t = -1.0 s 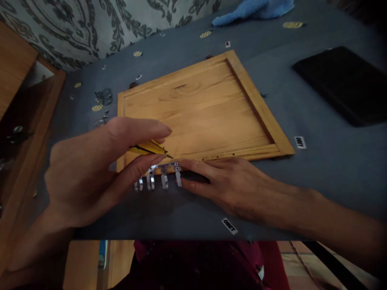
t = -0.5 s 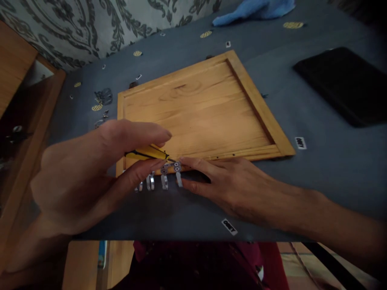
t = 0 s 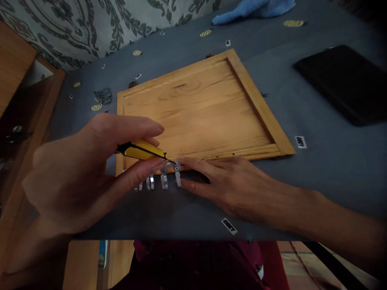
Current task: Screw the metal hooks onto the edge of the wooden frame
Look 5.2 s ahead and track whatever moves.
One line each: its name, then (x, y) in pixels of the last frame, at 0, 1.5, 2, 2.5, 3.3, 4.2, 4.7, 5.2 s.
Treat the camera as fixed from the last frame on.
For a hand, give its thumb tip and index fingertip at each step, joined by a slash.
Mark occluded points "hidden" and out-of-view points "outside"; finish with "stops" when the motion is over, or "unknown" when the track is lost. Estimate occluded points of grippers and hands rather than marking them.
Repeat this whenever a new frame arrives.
yellow and black screwdriver: (150, 151) (146, 148) (142, 132) (142, 143) (131, 144) (131, 144) (153, 148) (144, 147)
left hand: (151, 160)/(157, 131) (152, 158)/(167, 138) (152, 132)/(147, 120) (146, 146)/(141, 142) (179, 200)/(173, 167) (184, 185)/(172, 170) (161, 155)/(157, 150) (142, 151)/(147, 148)
right hand: (204, 181)/(183, 182) (204, 184)/(181, 182) (209, 182)/(179, 180) (209, 181)/(182, 183) (203, 180)/(179, 173) (202, 183)/(181, 179) (199, 182)/(181, 182) (202, 183)/(182, 184)

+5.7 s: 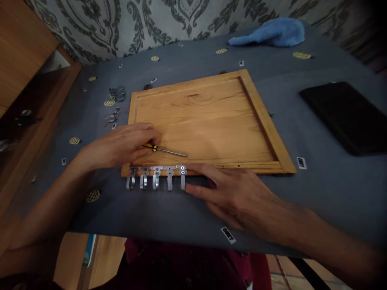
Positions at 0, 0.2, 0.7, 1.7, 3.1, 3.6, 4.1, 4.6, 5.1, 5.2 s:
yellow and black screwdriver: (154, 148) (154, 148) (146, 146) (164, 151) (160, 138) (160, 140) (162, 144) (171, 144) (179, 141) (179, 141)
left hand: (153, 148)/(152, 148) (157, 149)/(157, 148) (183, 192)/(190, 169) (167, 164)/(168, 155) (170, 147)/(175, 135) (168, 148)/(171, 138) (176, 156)/(170, 145) (182, 149)/(185, 138) (191, 150)/(200, 138) (187, 150)/(203, 135)

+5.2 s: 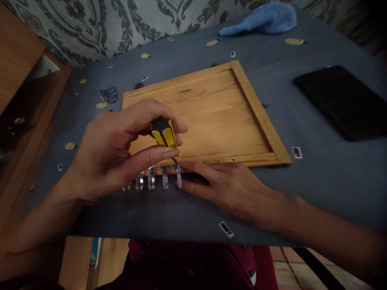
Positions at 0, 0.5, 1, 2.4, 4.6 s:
yellow and black screwdriver: (167, 139) (163, 139) (160, 137) (155, 141) hidden
left hand: (175, 149)/(188, 132) (179, 150)/(193, 126) (175, 148)/(193, 105) (169, 153)/(179, 117) unknown

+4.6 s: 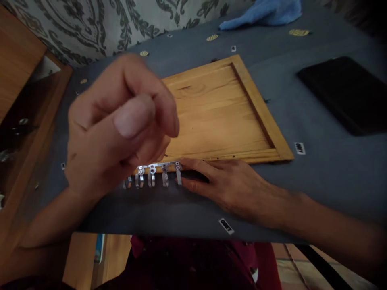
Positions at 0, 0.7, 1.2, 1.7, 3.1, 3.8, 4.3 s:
yellow and black screwdriver: hidden (160, 157) (137, 139) (140, 144) (123, 140) (191, 112) (185, 131)
right hand: (193, 181)/(182, 180) (202, 179)/(180, 178) (209, 164)/(189, 162) (182, 197)/(178, 161) (164, 161)/(152, 144) (170, 131)/(171, 122) (166, 148)/(169, 138)

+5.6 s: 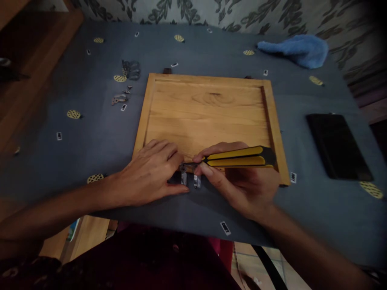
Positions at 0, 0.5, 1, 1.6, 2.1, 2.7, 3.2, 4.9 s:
yellow and black screwdriver: (227, 159) (211, 163) (202, 169) (197, 154) (196, 152) (194, 145) (199, 143) hidden
left hand: (188, 188)/(180, 165) (187, 188)/(180, 168) (194, 178)/(249, 149) (202, 166)/(216, 157) (211, 166)/(206, 154) (210, 156)/(215, 141) (213, 154)/(230, 130) unknown
right hand: (200, 167)/(198, 160) (195, 172)/(197, 170) (189, 181)/(182, 163) (179, 199)/(184, 163) (179, 186)/(184, 168) stops

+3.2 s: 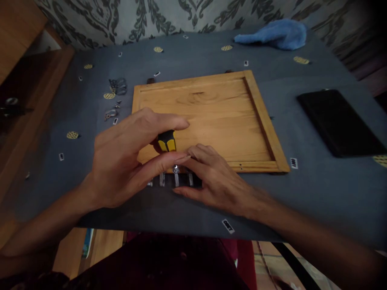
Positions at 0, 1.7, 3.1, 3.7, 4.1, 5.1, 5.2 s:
yellow and black screwdriver: (168, 144) hidden (174, 149) (179, 149) (165, 140) (171, 150) (171, 150)

